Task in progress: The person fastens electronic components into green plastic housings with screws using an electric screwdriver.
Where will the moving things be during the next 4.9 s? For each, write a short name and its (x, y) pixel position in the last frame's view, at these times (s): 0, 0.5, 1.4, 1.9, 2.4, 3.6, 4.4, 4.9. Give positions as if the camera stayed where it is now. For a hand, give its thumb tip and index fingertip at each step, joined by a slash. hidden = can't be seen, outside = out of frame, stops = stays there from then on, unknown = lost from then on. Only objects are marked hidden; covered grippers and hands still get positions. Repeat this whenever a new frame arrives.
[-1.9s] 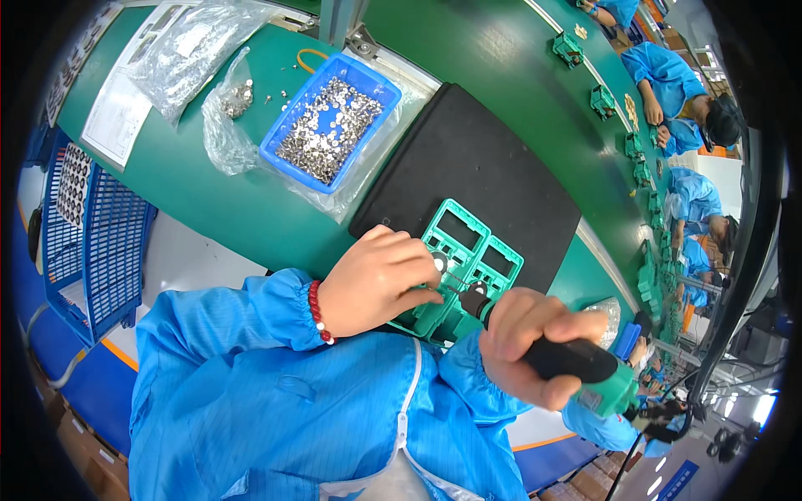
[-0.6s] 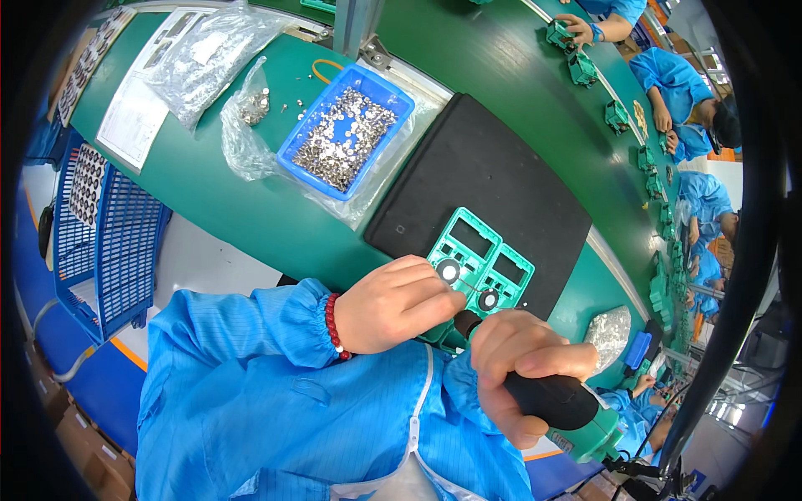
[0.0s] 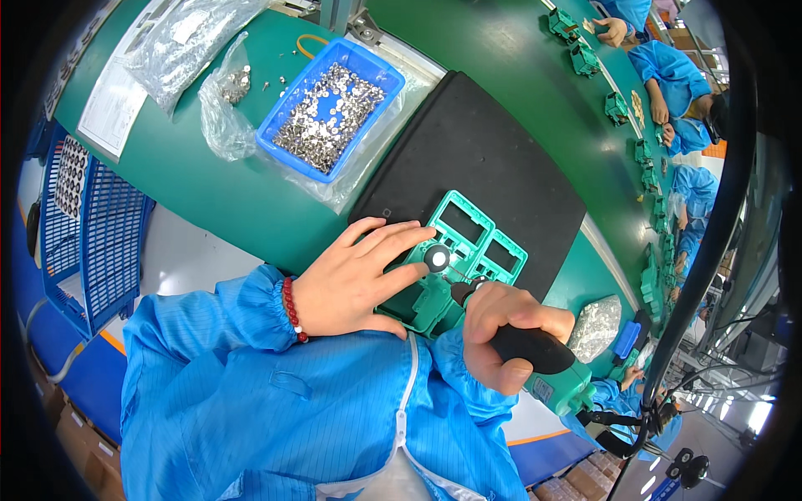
green and black electric screwdriver: (533, 352) (527, 341) (620, 311) (666, 322) stops
small clear bag of screws: (228, 103) (228, 103) (228, 103) (225, 110) (189, 133) (185, 176) (225, 228) (252, 228)
left hand: (394, 332)/(418, 270) (400, 339)/(426, 268) (329, 214)/(357, 181) (232, 153)/(232, 107) (196, 99)/(210, 97) (160, 154)/(179, 128) (199, 204)/(216, 205) (249, 227)/(251, 235)
right hand: (512, 379)/(522, 313) (514, 359)/(518, 302) (592, 303)/(640, 284) (314, 190)/(297, 139) (328, 146)/(323, 96) (225, 198)/(226, 182) (253, 243)/(270, 234) (285, 197)/(273, 203)

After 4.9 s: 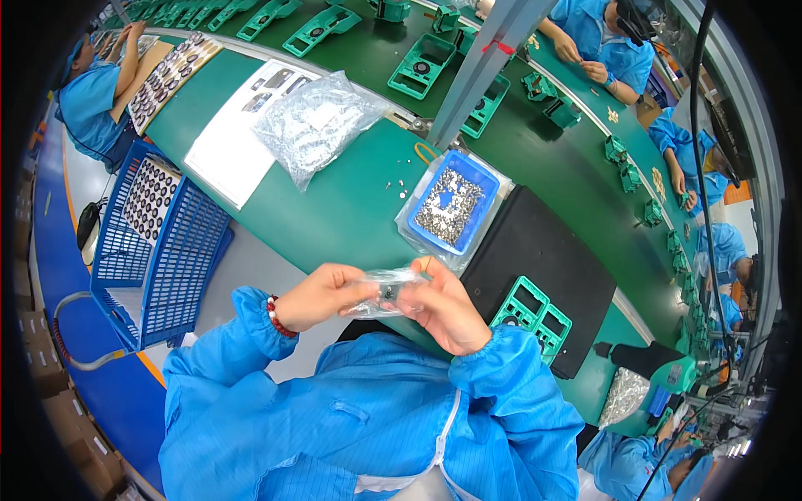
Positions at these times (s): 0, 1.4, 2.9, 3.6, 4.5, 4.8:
green and black electric screwdriver: (649, 363) (649, 363) (629, 390) (638, 386) (611, 399) (607, 401)
small clear bag of screws: (387, 292) (386, 271) (407, 264) stops
left hand: (376, 292)/(372, 298) (371, 288)/(377, 265) (372, 250)/(381, 243) (492, 362)/(500, 358) (511, 378)/(519, 367) (509, 378)/(520, 369)
right hand: (417, 273)/(406, 276) (409, 292)/(406, 269) (660, 424)/(677, 362) (672, 434)/(646, 376) (608, 454)/(610, 399) (603, 450)/(604, 397)

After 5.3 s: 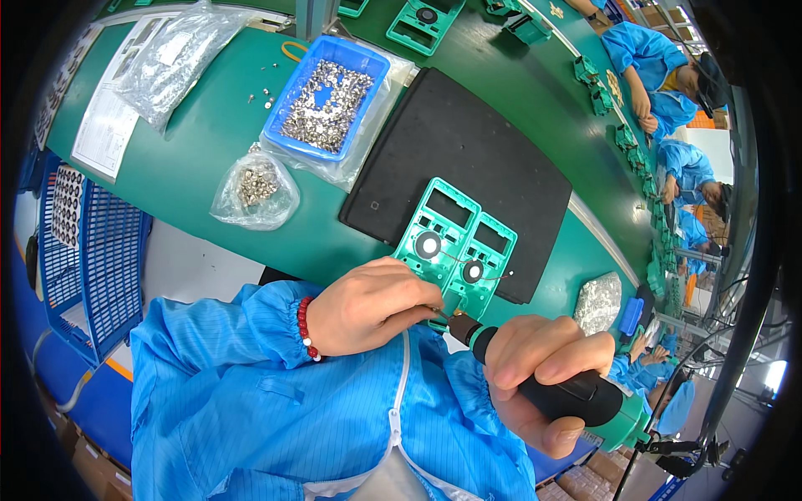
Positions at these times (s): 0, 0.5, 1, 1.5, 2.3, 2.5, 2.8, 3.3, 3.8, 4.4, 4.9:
green and black electric screwdriver: (564, 393) (552, 341) (511, 270) (502, 259) (553, 320) (553, 358) (549, 372) (548, 374) (553, 376) (548, 387) (555, 375)
left hand: (431, 317)/(440, 302) (323, 223)/(326, 204) (256, 203)/(254, 194) (313, 225)/(304, 209) (407, 296)/(407, 278) (411, 300)/(413, 285) (411, 307)/(416, 291) (418, 315)/(423, 293) (417, 308)/(420, 299) (416, 312)/(419, 302) (408, 321)/(437, 250)
right hand: (565, 457)/(564, 365) (559, 380)/(541, 304) (514, 278)/(494, 233) (488, 265)/(475, 227) (566, 364)/(541, 287) (558, 417)/(548, 336) (542, 437)/(543, 352) (538, 438)/(540, 352) (549, 438)/(546, 354) (533, 442)/(532, 365) (545, 429)/(546, 350)

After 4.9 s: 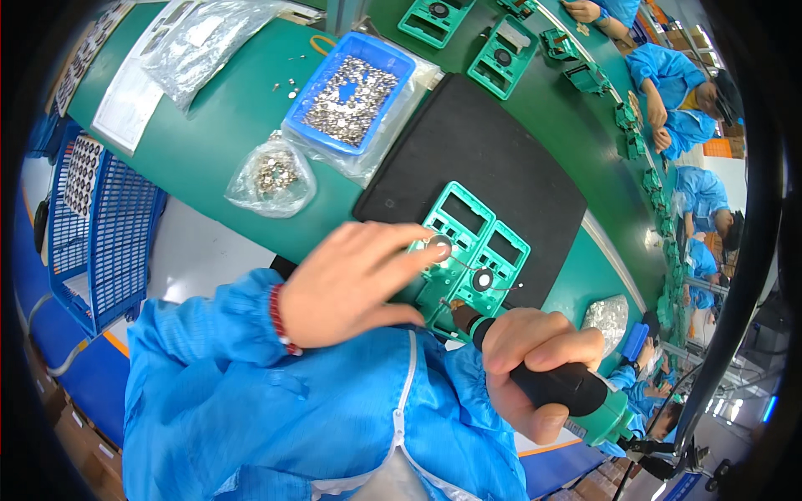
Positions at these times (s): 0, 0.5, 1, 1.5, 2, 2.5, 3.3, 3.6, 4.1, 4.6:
green and black electric screwdriver: (554, 385) (570, 321) (558, 309) (552, 299) (544, 299) (590, 362) (571, 392) (578, 372) (566, 343) (561, 338)
left hand: (409, 321)/(443, 251) (260, 183)/(263, 170) (264, 168)/(261, 164) (287, 182)/(302, 164) (450, 313)/(457, 302) (457, 308)/(459, 298) (460, 321)/(462, 309) (419, 277)/(430, 231) (271, 176)/(271, 169) (273, 158)/(269, 151)
right hand: (538, 440)/(546, 357) (575, 335)/(562, 292) (558, 314)/(543, 277) (544, 303)/(530, 269) (532, 306)/(546, 262) (589, 383)/(578, 328) (526, 431)/(561, 360) (571, 387)/(570, 339) (557, 343)/(557, 312) (554, 335)/(552, 307)

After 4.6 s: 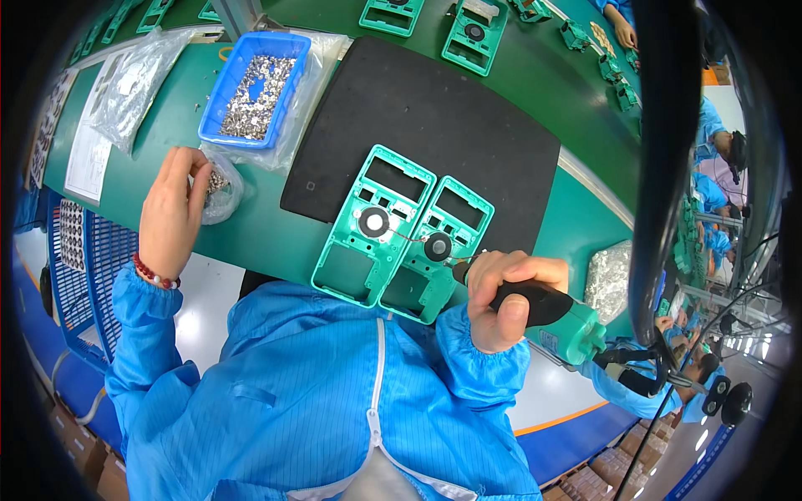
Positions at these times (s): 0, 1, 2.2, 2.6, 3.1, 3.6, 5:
green and black electric screwdriver: (534, 308) (531, 303) (526, 390) (527, 389) (533, 387) (563, 353) (526, 274)
left hand: (204, 169)/(198, 165) (439, 325)/(445, 314) (428, 314)/(427, 301) (425, 316)/(429, 300) (426, 317)/(424, 302) (405, 331)/(413, 294) (367, 322)/(377, 297)
right hand: (518, 305)/(519, 268) (523, 299)/(525, 267) (501, 415)/(527, 349) (509, 420)/(517, 348) (476, 418)/(518, 353) (540, 379)/(567, 303) (473, 243)/(498, 232)

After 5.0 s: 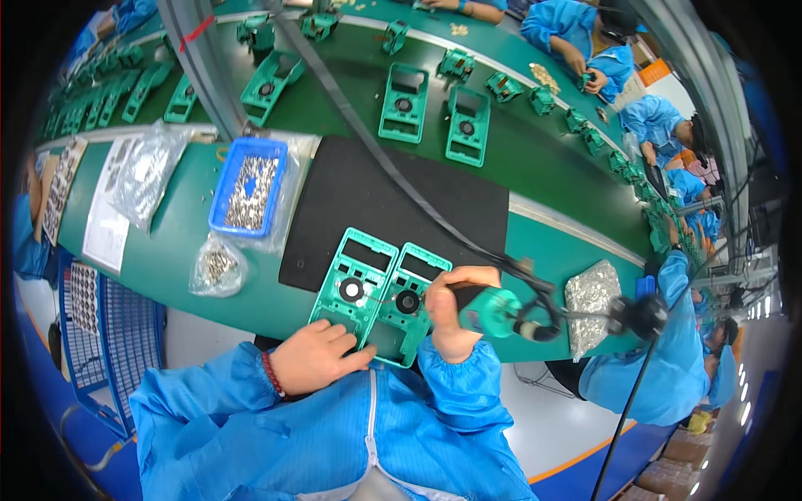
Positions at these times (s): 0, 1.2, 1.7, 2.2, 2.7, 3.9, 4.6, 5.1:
green and black electric screwdriver: (479, 307) (491, 261) (484, 256) (485, 265) (544, 271) (532, 293) (509, 262) (554, 291)
green plastic housing: (351, 291) (545, 144) (556, 151) stops
green plastic housing: (406, 304) (566, 169) (571, 169) (578, 168) stops
green plastic housing: (184, 95) (184, 95) (184, 95) (184, 95) (184, 95) (251, 58) (396, 64) (345, 288)
green plastic housing: (269, 85) (269, 85) (269, 85) (269, 85) (269, 85) (286, 84) (380, 82) (394, 301)
left hand: (360, 370)/(366, 348) (542, 172)/(535, 164) (536, 168)/(552, 148) (429, 233)/(453, 194) (439, 242)/(447, 197) (266, 86)/(261, 76) (341, 79)/(354, 63) (349, 345)/(349, 342)
right hand: (429, 289)/(450, 277) (509, 318)/(454, 291) (501, 305)/(453, 277) (482, 309)/(459, 274) (528, 312)/(504, 286) (529, 312)/(499, 313) (512, 305)/(468, 274) (529, 329)/(497, 298)

